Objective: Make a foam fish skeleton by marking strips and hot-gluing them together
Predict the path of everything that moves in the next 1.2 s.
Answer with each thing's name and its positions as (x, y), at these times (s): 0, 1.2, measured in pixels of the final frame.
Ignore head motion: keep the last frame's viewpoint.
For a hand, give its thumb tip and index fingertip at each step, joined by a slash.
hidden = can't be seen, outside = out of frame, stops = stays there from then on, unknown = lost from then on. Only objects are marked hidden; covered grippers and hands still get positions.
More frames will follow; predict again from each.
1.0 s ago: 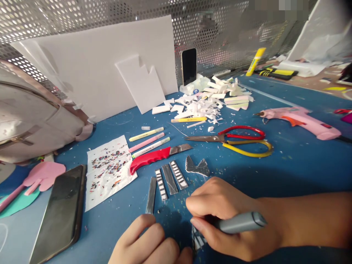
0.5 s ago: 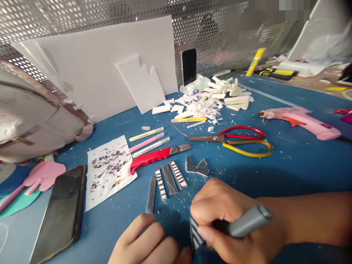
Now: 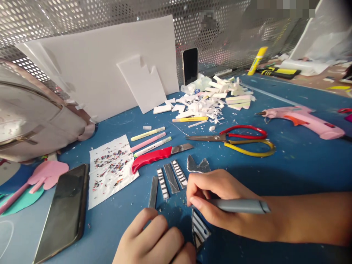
gray marker pen: (234, 206) (243, 215)
striped foam triangle: (200, 230) (190, 236)
left hand: (196, 256)/(184, 250) (173, 219)/(176, 221)
right hand: (191, 205)/(199, 208) (197, 215)/(205, 224)

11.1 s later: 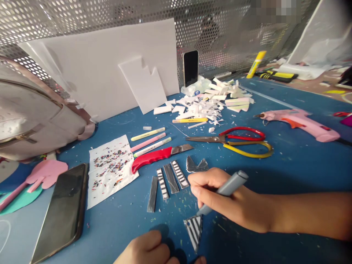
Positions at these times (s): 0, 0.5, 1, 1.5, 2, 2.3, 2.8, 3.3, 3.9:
gray marker pen: (224, 191) (229, 197) (239, 194) (294, 181) (313, 175) (308, 170) outside outside (292, 148)
striped foam triangle: hidden hidden (193, 229) (190, 230) (132, 220) stops
right hand: (191, 191)/(214, 205) (193, 197)/(219, 203) (200, 182)/(206, 196) (236, 169)/(241, 184) (256, 168)/(258, 178) (253, 162)/(254, 175) (317, 139)/(307, 164) (317, 140)/(300, 162) (278, 119)/(267, 154)

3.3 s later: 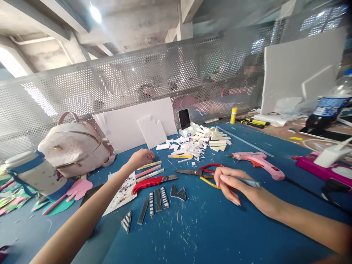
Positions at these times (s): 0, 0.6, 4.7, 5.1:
gray marker pen: (244, 181) (198, 176) hidden (152, 154)
left hand: (156, 160)/(154, 157) (155, 163)/(153, 162) (151, 227)/(150, 204) (122, 231)/(122, 198)
right hand: (219, 174)/(221, 187) (187, 162)/(192, 179) unknown

